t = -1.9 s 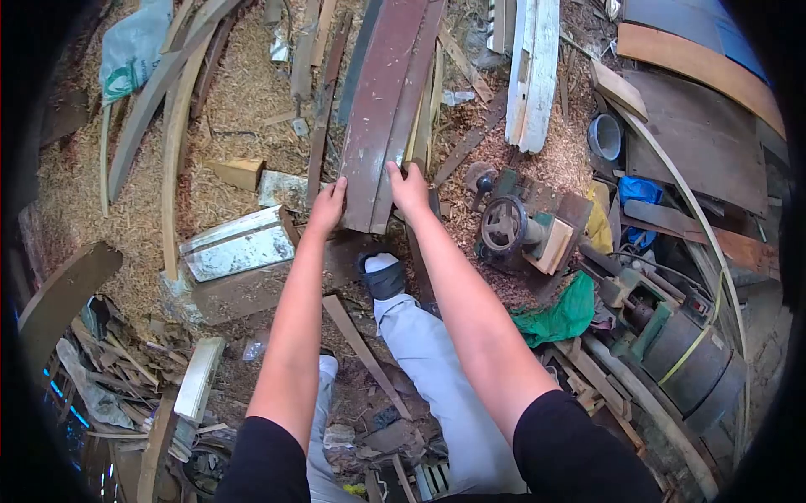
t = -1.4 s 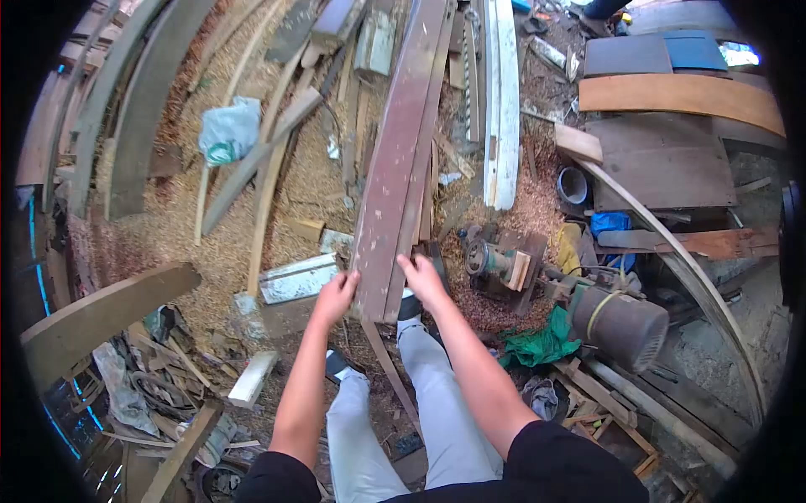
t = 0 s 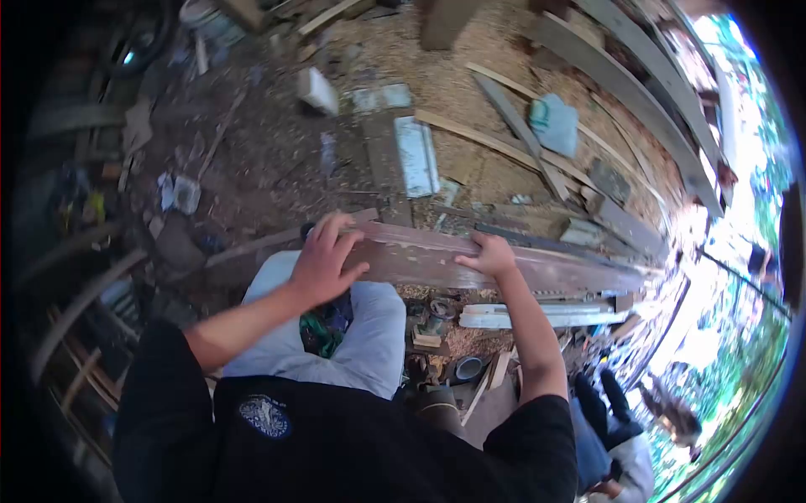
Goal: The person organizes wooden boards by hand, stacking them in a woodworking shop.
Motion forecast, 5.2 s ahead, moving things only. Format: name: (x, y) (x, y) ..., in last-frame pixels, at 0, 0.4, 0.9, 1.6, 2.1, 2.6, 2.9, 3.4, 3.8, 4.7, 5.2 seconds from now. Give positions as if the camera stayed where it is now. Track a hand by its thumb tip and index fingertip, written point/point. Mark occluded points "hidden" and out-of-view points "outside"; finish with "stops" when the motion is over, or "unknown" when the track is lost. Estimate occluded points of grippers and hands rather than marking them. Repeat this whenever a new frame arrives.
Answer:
long reddish-brown wooden board: (535, 269) (477, 257) (392, 313) (502, 265) (462, 212) (255, 178) (129, 196) (260, 181) (236, 167) hidden hidden
left hand: (363, 267)/(351, 245) (295, 303)/(304, 274) (190, 282)/(217, 249) (156, 240)/(192, 230) (359, 242)/(374, 231) (187, 361)/(178, 263) (160, 280)/(187, 276) (169, 331)/(196, 301) (166, 302)/(184, 274) unknown
right hand: (457, 262)/(475, 244) (394, 264)/(434, 240) (247, 268)/(299, 240) (501, 227)/(506, 195) (467, 197)/(481, 193) (153, 139)/(205, 155) (63, 222)/(98, 193) (490, 295)/(486, 238) (425, 250)/(441, 242) unknown

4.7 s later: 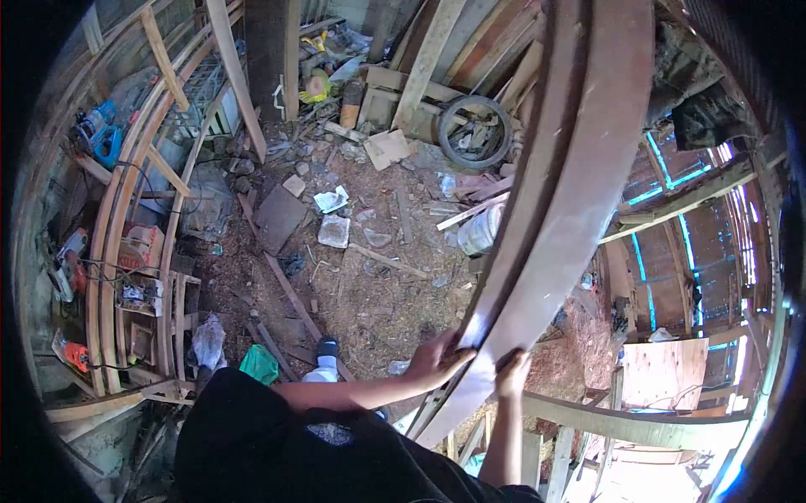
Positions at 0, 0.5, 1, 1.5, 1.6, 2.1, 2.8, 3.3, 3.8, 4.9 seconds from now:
long reddish-brown wooden board: (506, 314) (542, 235) (491, 155) (501, 97) (503, 95) (460, 121) (498, 110) (539, 62) (511, 23) outside
left hand: (474, 355)/(463, 343) (515, 236)/(493, 220) (449, 184)/(435, 166) (450, 161)/(439, 147) (448, 160)/(440, 146) (433, 139)/(414, 126) (490, 130)/(476, 128) (529, 59)/(516, 52) (493, 16)/(486, 13) (432, 5)/(428, 5)
right hand: (525, 350)/(510, 356) (593, 234)/(561, 221) (514, 193)/(491, 199) (448, 203)/(516, 178) (442, 203)/(530, 184) (448, 178)/(500, 156) (500, 142)/(514, 121) (535, 76)/(552, 61) (502, 33)/(532, 25) (447, 15)/(468, 10)

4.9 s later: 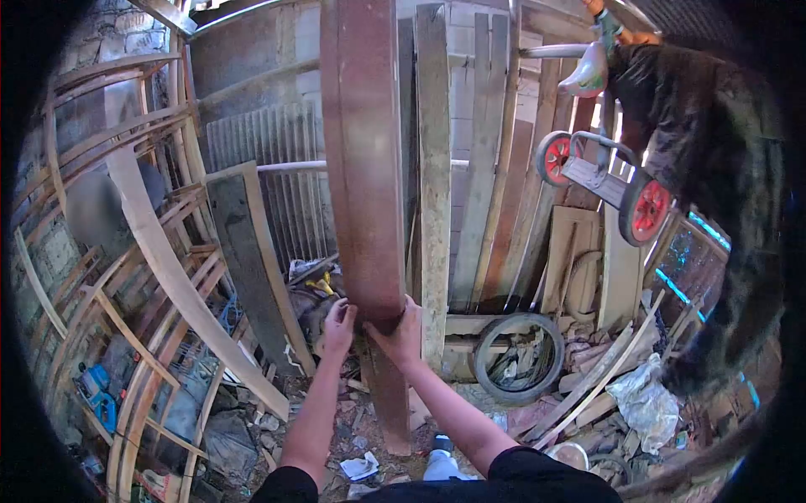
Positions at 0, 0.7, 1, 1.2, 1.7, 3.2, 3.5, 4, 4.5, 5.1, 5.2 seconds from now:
long reddish-brown wooden board: (369, 245) (361, 223) (377, 228) (385, 247) (375, 266) (436, 194) (425, 187) (414, 177) (413, 187) (410, 204) (412, 205)
left hand: (353, 306)/(354, 300) (382, 267)/(371, 261) (386, 262)/(376, 255) (384, 264)/(374, 254) (367, 262)/(360, 255) (367, 206)/(360, 192) (363, 197)/(355, 184) (371, 175)/(366, 162) (378, 172)/(374, 157) (384, 202)/(377, 185) (385, 205)/(377, 188)
right hand: (374, 325)/(406, 299) (405, 270)/(413, 253) (404, 261)/(414, 249) (399, 263)/(407, 255) (383, 260)/(389, 255) (395, 195)/(400, 197) (387, 184)/(390, 187) (396, 161)/(395, 163) (409, 160)/(399, 159) (401, 186)/(401, 187) (402, 189)/(404, 189)

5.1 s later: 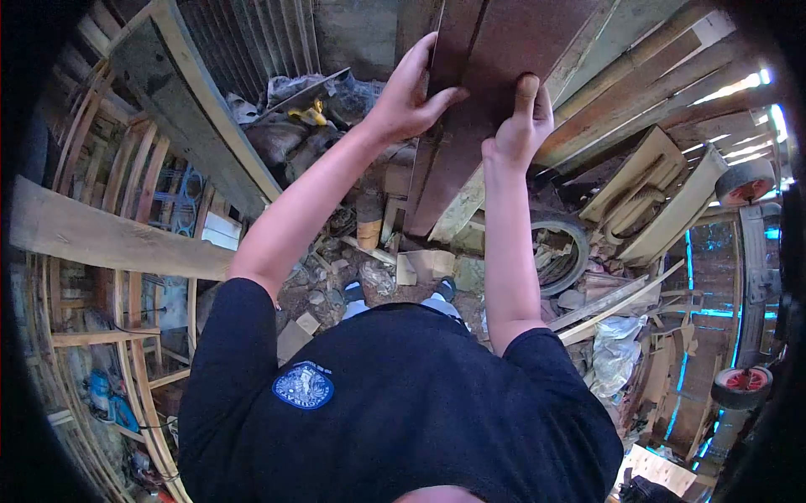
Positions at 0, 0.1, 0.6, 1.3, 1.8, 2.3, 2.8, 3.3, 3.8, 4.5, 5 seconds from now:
long reddish-brown wooden board: (491, 57) (493, 56) (480, 7) outside outside outside (485, 1) (474, 78) (430, 120) stops
left hand: (464, 92)/(453, 37) (462, 92)/(448, 39) (477, 69)/(463, 26) (483, 42)/(468, 8) (482, 39)/(470, 7) (487, 41)/(475, 9) (484, 40)/(464, 7) (496, 45)/(472, 7) unknown
right hand: (532, 78)/(523, 65) (530, 81)/(524, 69) (525, 56)/(526, 54) (517, 47)/(531, 43) (562, 37)/(629, 45) (550, 36)/(627, 44) (553, 41)/(613, 47) (555, 59)/(573, 65) unknown

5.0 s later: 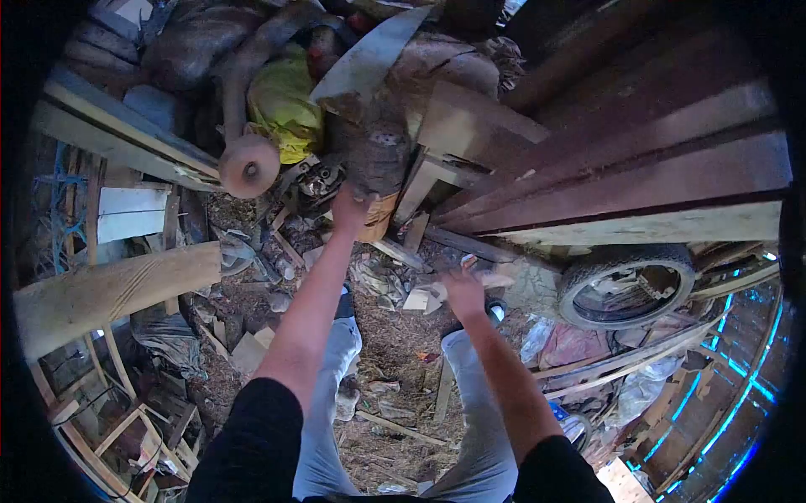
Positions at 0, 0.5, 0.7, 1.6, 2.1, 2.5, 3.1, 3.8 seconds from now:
piece of brown cardboard: (456, 283) (398, 298) (365, 299) (274, 69) (301, 80) stops
black and orange cylinder: (377, 176) (353, 223) (331, 217) (203, 52) stops
short pale wood scrap: (397, 250) (397, 250) (397, 250) (397, 250) (397, 250) (397, 250) (372, 240) (387, 302)
left hand: (376, 196)/(358, 183) (329, 263)/(318, 252) (293, 275)/(287, 262) (140, 153)/(123, 125) (234, 331)/(220, 313) (215, 330)/(209, 320) (273, 375)/(268, 367) (327, 365)/(325, 360)
right hand: (451, 284)/(447, 280) (434, 270)/(438, 264) (378, 248)/(384, 238) (215, 59)/(238, 14) (284, 230)/(300, 202) (367, 352)/(375, 331) (407, 281)/(416, 261) (405, 336)/(408, 331)

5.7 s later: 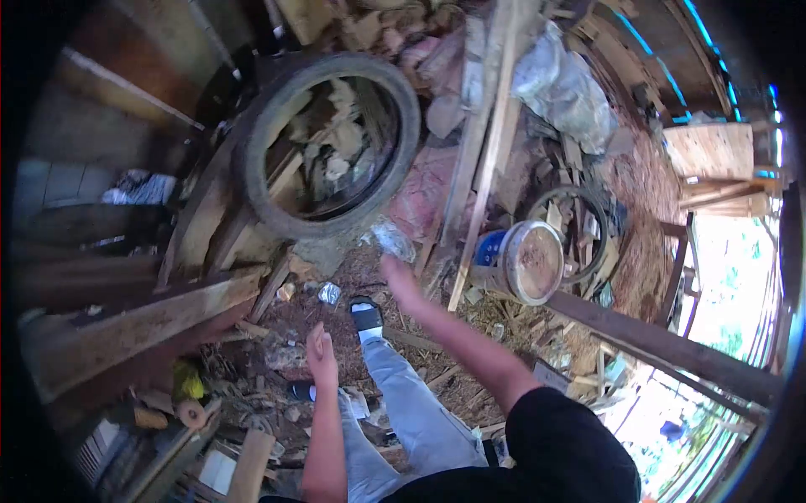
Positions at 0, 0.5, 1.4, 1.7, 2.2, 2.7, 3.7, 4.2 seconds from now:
dusty black machine cover: (211, 370) (211, 370) (215, 376) (221, 401) (222, 402) (179, 427) (106, 448) (120, 436)
left hand: (327, 337)/(318, 326) (244, 419)/(233, 422) (254, 462)/(252, 460) (249, 458)/(247, 455) (247, 471)/(245, 467) (239, 496)/(237, 492) (224, 498)/(225, 493) (235, 495)/(235, 491)
right hand: (385, 255)/(388, 253) (261, 351)/(269, 337) (214, 368)/(207, 355) (201, 396)/(214, 385) (224, 408)/(223, 395) (203, 446)/(190, 431) (118, 458)/(106, 453) (129, 451)/(117, 446)

